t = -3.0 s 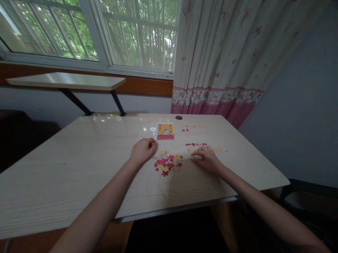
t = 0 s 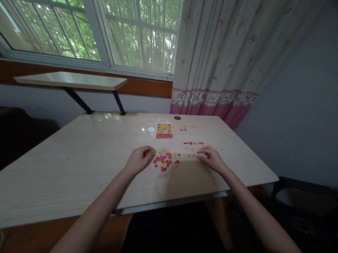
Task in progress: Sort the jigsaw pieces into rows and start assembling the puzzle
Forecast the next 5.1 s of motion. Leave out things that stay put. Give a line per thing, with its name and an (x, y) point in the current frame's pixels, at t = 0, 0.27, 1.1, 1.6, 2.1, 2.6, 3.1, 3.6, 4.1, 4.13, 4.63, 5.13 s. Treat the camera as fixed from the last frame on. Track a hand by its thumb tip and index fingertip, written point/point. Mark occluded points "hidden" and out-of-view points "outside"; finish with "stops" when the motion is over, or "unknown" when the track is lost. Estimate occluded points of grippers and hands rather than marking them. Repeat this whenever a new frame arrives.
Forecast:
pile of jigsaw pieces: (166, 160) (166, 160) (160, 160) (154, 158) (159, 155) stops
left hand: (153, 153)/(155, 153) (152, 154)/(153, 155) (151, 152)/(150, 153) (148, 150)/(147, 152) (153, 154)/(153, 156) (153, 154)/(154, 156) (155, 154)/(156, 155) (158, 153)/(158, 155) (157, 151)/(156, 154) (156, 152)/(156, 154) (156, 152)/(154, 154) (154, 148)/(153, 150)
right hand: (198, 155)/(197, 152) (198, 156)/(196, 154) (156, 169)/(163, 149) (150, 159)/(154, 146) (161, 154)/(161, 152) (160, 155)/(160, 153) (162, 149)/(161, 150) (159, 151)/(158, 151) (157, 154)/(157, 153) (157, 154)/(156, 153) (159, 153)/(158, 148) (164, 148)/(163, 144)

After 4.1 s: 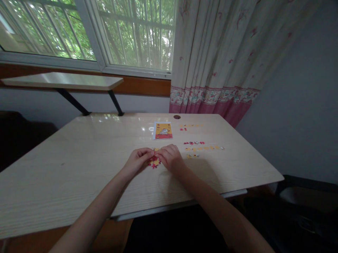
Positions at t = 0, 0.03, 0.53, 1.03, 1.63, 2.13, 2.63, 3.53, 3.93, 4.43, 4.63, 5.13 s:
red jigsaw piece: (156, 154) (156, 154) (156, 152) (160, 148) (164, 143) (190, 129) stops
right hand: (156, 155)/(156, 154) (156, 156)/(156, 154) (158, 155)/(157, 149) (163, 149)/(162, 145) (167, 145)/(166, 141) (190, 130)/(191, 129) (191, 129)/(191, 128) (166, 169)/(164, 166) (166, 167)/(164, 165) (165, 171)/(164, 167) (168, 169)/(163, 168) (162, 150)/(161, 148)

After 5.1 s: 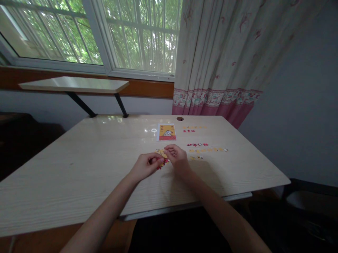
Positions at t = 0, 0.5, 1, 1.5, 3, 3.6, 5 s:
yellow jigsaw piece: (165, 155) (162, 155) (161, 158) (171, 146) (209, 129) stops
right hand: (165, 151)/(165, 149) (165, 155)/(162, 153) (163, 161)/(159, 154) (173, 150)/(171, 143) (211, 131)/(209, 130) (212, 130)/(209, 128) (175, 164)/(175, 160)

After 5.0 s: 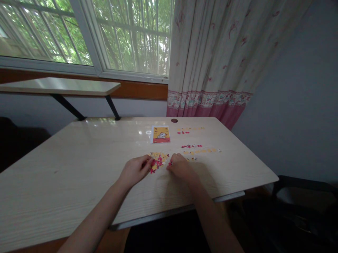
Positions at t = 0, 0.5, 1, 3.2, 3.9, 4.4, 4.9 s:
red jigsaw piece: (170, 164) (154, 160) (154, 160) hidden (203, 139) (193, 132) (192, 132)
left hand: (152, 161)/(152, 164) (153, 161)/(154, 161) (154, 160)/(154, 163) (147, 154)/(147, 159) stops
right hand: (170, 167)/(170, 163) (155, 158)/(153, 155) (158, 157)/(156, 154) unknown

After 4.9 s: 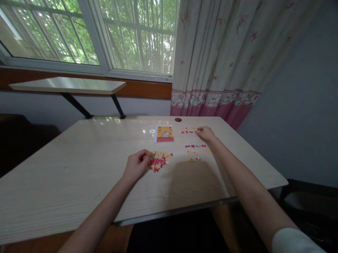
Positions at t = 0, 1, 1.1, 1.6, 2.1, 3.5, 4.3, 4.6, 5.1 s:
red jigsaw piece: hidden hidden (162, 161) (160, 158) (163, 152) (210, 144) stops
left hand: (151, 154)/(151, 159) (155, 159)/(155, 163) (156, 158)/(155, 162) (158, 161)/(159, 161) (154, 153)/(155, 156) (155, 159)/(157, 160) (154, 159)/(155, 159) (148, 154)/(148, 155) (152, 157)/(152, 159)
right hand: (196, 132)/(197, 129) (160, 165)/(160, 161) (160, 164)/(159, 161) (158, 162)/(158, 157) (163, 154)/(162, 150) (212, 144)/(211, 143) (198, 145)/(196, 142) (162, 160)/(160, 160) (159, 168)/(159, 163)

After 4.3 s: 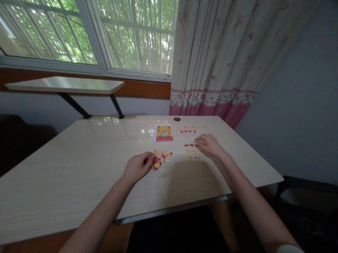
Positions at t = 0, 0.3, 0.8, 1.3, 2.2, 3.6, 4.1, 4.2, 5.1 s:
yellow jigsaw piece: hidden hidden hidden (156, 156) (156, 154) (166, 144) (165, 144) (165, 144) (185, 131)
left hand: (154, 158)/(155, 159) (147, 154)/(147, 155) (151, 156)/(151, 158) (155, 159)/(155, 160) (153, 156)/(154, 158) stops
right hand: (196, 144)/(195, 141) (161, 160)/(160, 160) (159, 168)/(158, 163) (158, 156)/(158, 153) (157, 158)/(156, 152) (168, 146)/(166, 141) (167, 147)/(166, 141) (168, 147)/(166, 141) (187, 134)/(187, 131)

